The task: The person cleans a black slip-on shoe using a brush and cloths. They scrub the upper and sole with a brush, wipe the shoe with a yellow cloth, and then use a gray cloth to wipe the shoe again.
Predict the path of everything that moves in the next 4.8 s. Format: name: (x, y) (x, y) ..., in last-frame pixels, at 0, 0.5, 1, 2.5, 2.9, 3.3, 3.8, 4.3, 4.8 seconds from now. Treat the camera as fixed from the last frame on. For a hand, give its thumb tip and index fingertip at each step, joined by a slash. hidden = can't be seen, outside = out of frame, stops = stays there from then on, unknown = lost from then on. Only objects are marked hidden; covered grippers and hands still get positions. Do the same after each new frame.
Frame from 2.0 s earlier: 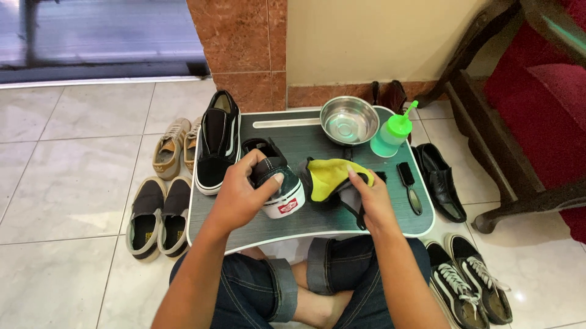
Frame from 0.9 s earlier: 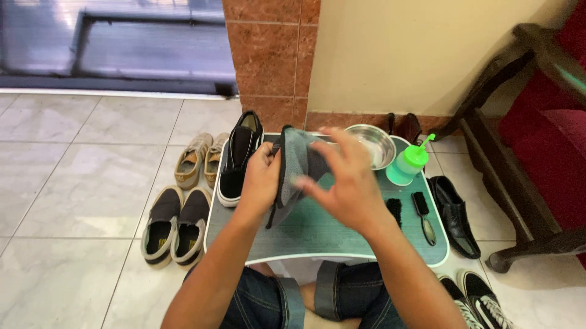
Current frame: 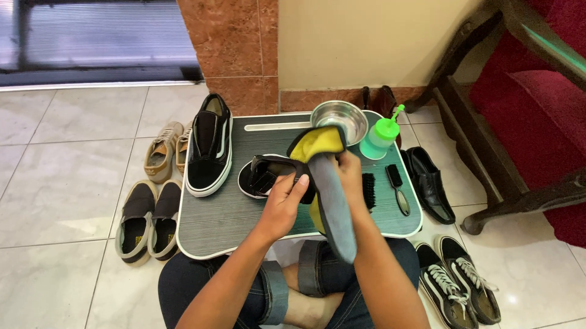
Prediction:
black sneaker with white stripe and sole: (275, 175) (262, 174) (267, 181) (277, 178) (272, 177) (253, 166) (259, 167) (261, 185) (273, 178)
gray and yellow cloth: (327, 183) (296, 216) (300, 205) (348, 168) (307, 163) (300, 178) (316, 185) (316, 223) (269, 208)
left hand: (302, 181)/(310, 192) (306, 198)/(306, 205) (288, 187)/(298, 204) (273, 171)/(289, 180) (280, 169)/(287, 193) (285, 168)/(290, 191) (287, 165)/(281, 187) (248, 182)/(259, 182) (235, 199)/(236, 193)
right hand: (328, 151)/(323, 161) (291, 192)/(288, 168) (304, 218)/(302, 190) (367, 151)/(359, 150) (301, 175)/(301, 183) (292, 214)/(291, 196) (298, 226)/(289, 206) (318, 241)/(313, 226) (271, 236)/(261, 220)

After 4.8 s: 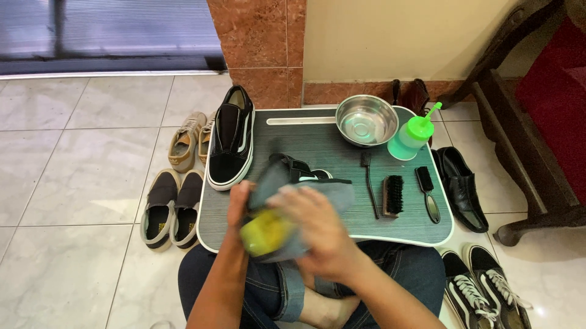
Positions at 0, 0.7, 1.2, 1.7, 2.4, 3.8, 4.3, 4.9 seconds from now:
black sneaker with white stripe and sole: (293, 175) (275, 211) (280, 218) (291, 201) (287, 192) (280, 207) (289, 167) (305, 164)
gray and yellow cloth: (288, 210) (321, 214) (315, 230) (286, 256) (341, 212) (310, 205) (314, 192) (331, 190)
left hand: (254, 195)/(255, 189) (253, 195)/(241, 214) (240, 202)/(256, 232) (250, 210)/(251, 231) (280, 197)/(285, 170) (288, 239)/(294, 226) (282, 218)/(283, 216) (288, 181)/(290, 167)
right hand: (289, 240)/(279, 223) (333, 233)/(328, 202) (313, 238)/(310, 217) (281, 269)/(262, 259) (360, 206)/(353, 202) (287, 198)/(304, 192) (308, 193)/(310, 186) (326, 189)/(332, 175)

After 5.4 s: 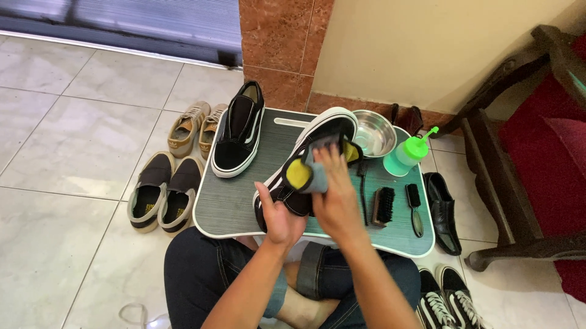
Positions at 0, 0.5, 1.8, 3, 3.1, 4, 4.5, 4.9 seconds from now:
black sneaker with white stripe and sole: (304, 164) (289, 152) (317, 188) (279, 178) (279, 180) (291, 180) stops
gray and yellow cloth: (319, 164) (339, 212) (318, 200) stops
thin black toothbrush-style brush: (363, 192) (363, 192) hidden (365, 179) (365, 179) (368, 140) (375, 135) (385, 137)
left hand: (257, 182)/(298, 160) (224, 168)/(276, 147) (287, 191)/(289, 195) (259, 186)/(264, 191) (262, 187)/(264, 190) (276, 201)/(276, 186) (274, 201)/(276, 189) (276, 195)/(277, 186)
right hand: (319, 182)/(317, 151) (345, 226)/(341, 211) (363, 167)/(344, 164) (358, 202)/(368, 193) (357, 199)/(369, 192) (377, 153)/(379, 156) (385, 147)/(384, 142) (392, 155)/(393, 150)

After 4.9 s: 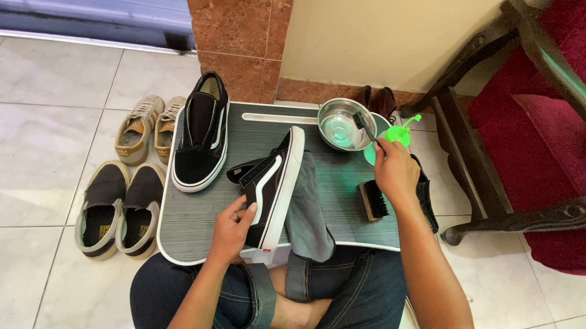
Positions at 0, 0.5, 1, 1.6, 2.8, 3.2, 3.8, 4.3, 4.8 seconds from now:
thin black toothbrush-style brush: (367, 131) (370, 138) (335, 176) (302, 182) (315, 165) (288, 201) (328, 148) (318, 159) (311, 167)
left hand: (254, 207)/(253, 196) (249, 204)/(251, 193) (232, 206)/(235, 195) (241, 213)/(236, 198) stops
right hand: (376, 149)/(376, 143) (383, 152)/(383, 153) (345, 178)/(342, 173) (300, 184)/(309, 184) (297, 175)/(316, 169) (275, 206)/(301, 196) (302, 155)/(323, 153) (299, 163)/(319, 161) (291, 173)/(313, 170)

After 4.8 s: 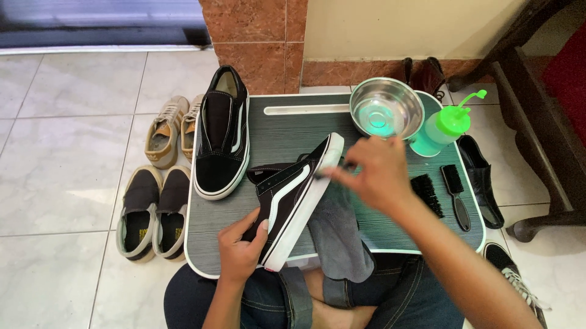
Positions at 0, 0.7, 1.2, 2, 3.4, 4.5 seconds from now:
thin black toothbrush-style brush: (344, 170) (330, 197) (343, 173) (320, 212) (315, 217) (286, 267)
right hand: (321, 178)/(347, 173) (310, 205)/(331, 194) (320, 182)/(350, 173) (303, 214)/(333, 199) (293, 229)/(320, 220) (275, 267)/(309, 252)

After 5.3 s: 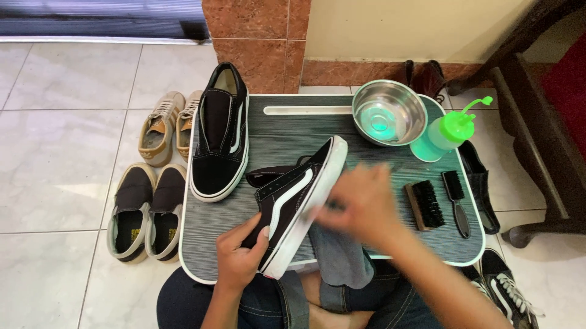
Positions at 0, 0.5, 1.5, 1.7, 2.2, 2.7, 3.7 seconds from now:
thin black toothbrush-style brush: (331, 206) (333, 210) (336, 200) (335, 201) (351, 177) (340, 202) (353, 175)
right hand: (307, 213)/(337, 202) (311, 217)/(342, 205) (312, 207)/(337, 197) (315, 211)/(340, 202) (325, 179)/(348, 179) (316, 209)/(345, 202) (327, 179)/(353, 179)

